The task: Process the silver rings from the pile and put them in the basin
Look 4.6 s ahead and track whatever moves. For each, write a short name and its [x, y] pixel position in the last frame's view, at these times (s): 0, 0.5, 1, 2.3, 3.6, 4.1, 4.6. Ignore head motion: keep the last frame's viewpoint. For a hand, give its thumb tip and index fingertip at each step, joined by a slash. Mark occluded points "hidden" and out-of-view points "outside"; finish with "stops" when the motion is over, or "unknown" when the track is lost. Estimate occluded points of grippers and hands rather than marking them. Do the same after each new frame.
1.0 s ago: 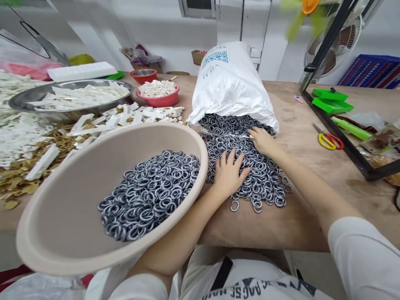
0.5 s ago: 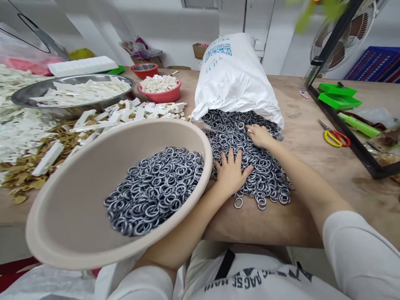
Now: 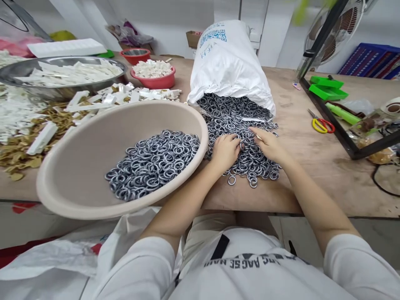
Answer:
small knife with pale handle: [255, 134] [256, 146] [265, 147] [256, 147] [247, 153] [248, 153] [251, 163]
silver ring: hidden hidden [254, 146] [242, 140] [244, 145] [245, 146] [248, 155]
left hand: [241, 145]/[242, 141] [244, 148]/[246, 146] [255, 142]/[250, 154] [243, 137]/[245, 139] [244, 135]/[244, 151] [245, 135]/[244, 152] [250, 142]/[244, 157]
right hand: [254, 138]/[247, 129] [252, 146]/[247, 142] [253, 147]/[255, 147] [251, 148]/[256, 148] [243, 156]/[247, 157] [243, 155]/[249, 160] [262, 138]/[262, 148]

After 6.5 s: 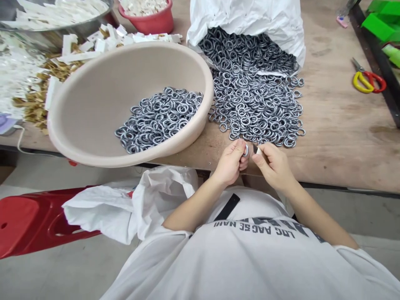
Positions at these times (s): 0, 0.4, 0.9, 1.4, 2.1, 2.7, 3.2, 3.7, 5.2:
small knife with pale handle: [258, 152] [250, 158] [266, 152] [270, 160] [263, 165] [255, 165] [277, 146] [279, 154] hidden
silver ring: hidden hidden hidden [257, 152] [249, 155] [252, 158] [255, 168] [246, 167] hidden
silver ring: hidden hidden hidden hidden [265, 150] [265, 150] [265, 150] [260, 153] [249, 176]
handful of silver rings: hidden hidden [237, 156] [240, 159] [243, 163] [243, 171] [245, 176] [243, 166] [240, 187]
left hand: [245, 138]/[245, 153] [243, 137]/[244, 153] [241, 138]/[246, 143] [252, 149]/[254, 154] [249, 147]/[248, 159] [252, 152]/[250, 162] [256, 158]/[250, 170] [253, 153]/[248, 154] [248, 163]/[244, 176]
right hand: [252, 156]/[254, 158] [246, 163]/[253, 167] [260, 154]/[265, 151] [261, 149]/[261, 154] [256, 167]/[263, 173] [248, 170]/[263, 176] [265, 149]/[272, 157] [265, 152]/[265, 154] [262, 150]/[264, 161]

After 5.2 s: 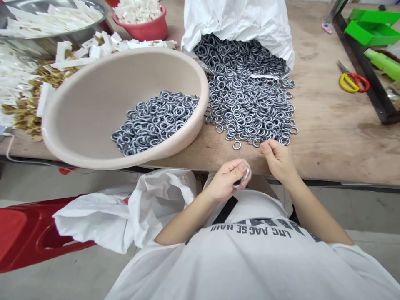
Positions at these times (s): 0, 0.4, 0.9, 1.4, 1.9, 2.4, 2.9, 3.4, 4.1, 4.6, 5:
small knife with pale handle: hidden [239, 146] [253, 157] [247, 165] [257, 152] [265, 141] [263, 156] [258, 161] [249, 164] [248, 167] [249, 167]
silver ring: [237, 145] [240, 149] [243, 154] [241, 157] [248, 169] [232, 154] hidden hidden hidden hidden hidden
silver ring: hidden hidden hidden hidden hidden [256, 142] [252, 158] [250, 160] [242, 159] stops
handful of silver rings: [238, 183] [210, 162] [229, 161] [238, 169] [242, 177] [225, 162] [233, 161] [240, 166] [240, 174] stops
left hand: [245, 160]/[242, 173] [213, 147]/[217, 149] [241, 151]/[241, 163] [240, 146]/[240, 163] [246, 154]/[243, 169] [230, 147]/[231, 147] [251, 157]/[250, 151] [249, 155]/[251, 158] [241, 146]/[242, 164] stops
right hand: [258, 148]/[260, 158] [238, 148]/[238, 147] [242, 159]/[244, 155] [244, 168]/[250, 171] [260, 147]/[263, 156] [257, 143]/[260, 144] [250, 156]/[251, 152] [250, 166]/[245, 152] [247, 167]/[253, 172] [243, 170]/[255, 176] [244, 171]/[255, 177]

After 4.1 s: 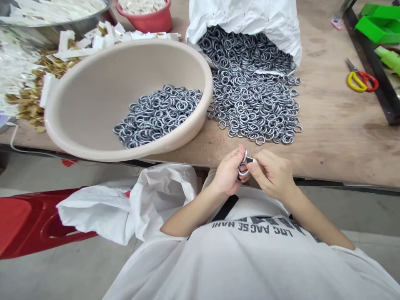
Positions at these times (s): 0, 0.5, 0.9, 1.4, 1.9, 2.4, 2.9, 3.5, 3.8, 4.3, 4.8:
small knife with pale handle: [252, 161] [251, 164] [251, 164] [264, 155] [276, 146] [267, 151] [264, 154] [258, 152] [260, 149] [251, 159] [254, 162]
silver ring: [244, 156] [244, 157] [245, 157] [245, 167] [237, 146] hidden hidden hidden hidden hidden hidden
silver ring: [260, 140] [260, 140] [260, 140] [260, 140] [261, 145] [254, 150] [248, 156] [248, 151] [247, 152] [246, 151] hidden
handful of silver rings: [242, 171] [241, 174] [242, 174] [241, 179] [230, 161] [243, 163] [242, 168] [242, 165] [241, 167] [240, 168] hidden
left hand: [244, 143]/[244, 161] [245, 144]/[245, 161] [245, 145]/[245, 162] [247, 152]/[242, 171] [234, 143]/[237, 148] [249, 142]/[250, 153] [254, 146]/[249, 155] [246, 142]/[246, 154] [245, 142]/[245, 157] stops
right hand: [249, 164]/[255, 170] [246, 167]/[257, 174] [247, 168]/[258, 175] [262, 142]/[267, 149] [264, 138]/[264, 145] [260, 141]/[257, 148] [253, 150]/[252, 153] [250, 156]/[247, 146] [255, 152]/[251, 152] [246, 163]/[252, 170] [243, 164]/[249, 150]

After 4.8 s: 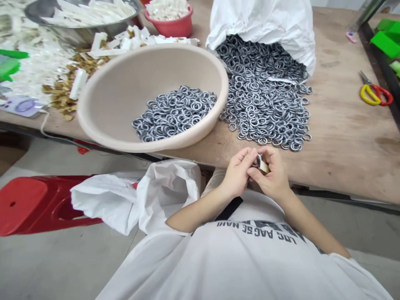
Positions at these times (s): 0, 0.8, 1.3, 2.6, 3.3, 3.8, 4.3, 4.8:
small knife with pale handle: [262, 165] [243, 124] [241, 131] [267, 146] [267, 149] [267, 148] [253, 158] [253, 159]
silver ring: hidden hidden hidden hidden [252, 147] [249, 154] [244, 156] [244, 158]
left hand: [256, 147]/[252, 161] [184, 110]/[180, 127] [179, 117]/[178, 127] [236, 137]/[243, 130] [252, 145]/[252, 151] [251, 144]/[248, 158] [249, 144]/[246, 157] [251, 148]/[246, 159]
right hand: [251, 166]/[258, 153] [231, 119]/[231, 116] [236, 133]/[237, 128] [261, 145]/[260, 145] [253, 147]/[256, 144] [261, 149]/[256, 151] [248, 163]/[252, 169] [250, 161]/[253, 168]

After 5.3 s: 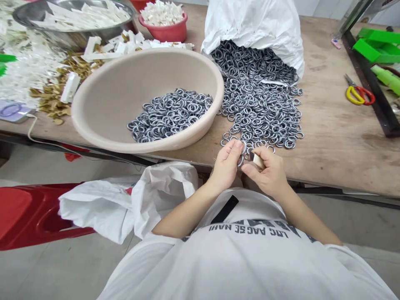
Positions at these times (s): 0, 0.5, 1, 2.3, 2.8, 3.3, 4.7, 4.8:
small knife with pale handle: [257, 160] [259, 155] [260, 154] [250, 153] [250, 153] [263, 148] [249, 159] [248, 160]
silver ring: hidden hidden hidden hidden hidden [259, 149] [245, 154] [244, 154]
right hand: [242, 164]/[249, 162] [248, 157]/[252, 155] [250, 154]/[251, 149] [248, 157]/[246, 159] [247, 157]/[245, 159] [260, 149]/[256, 153] [244, 163]/[253, 170] [243, 163]/[252, 170]

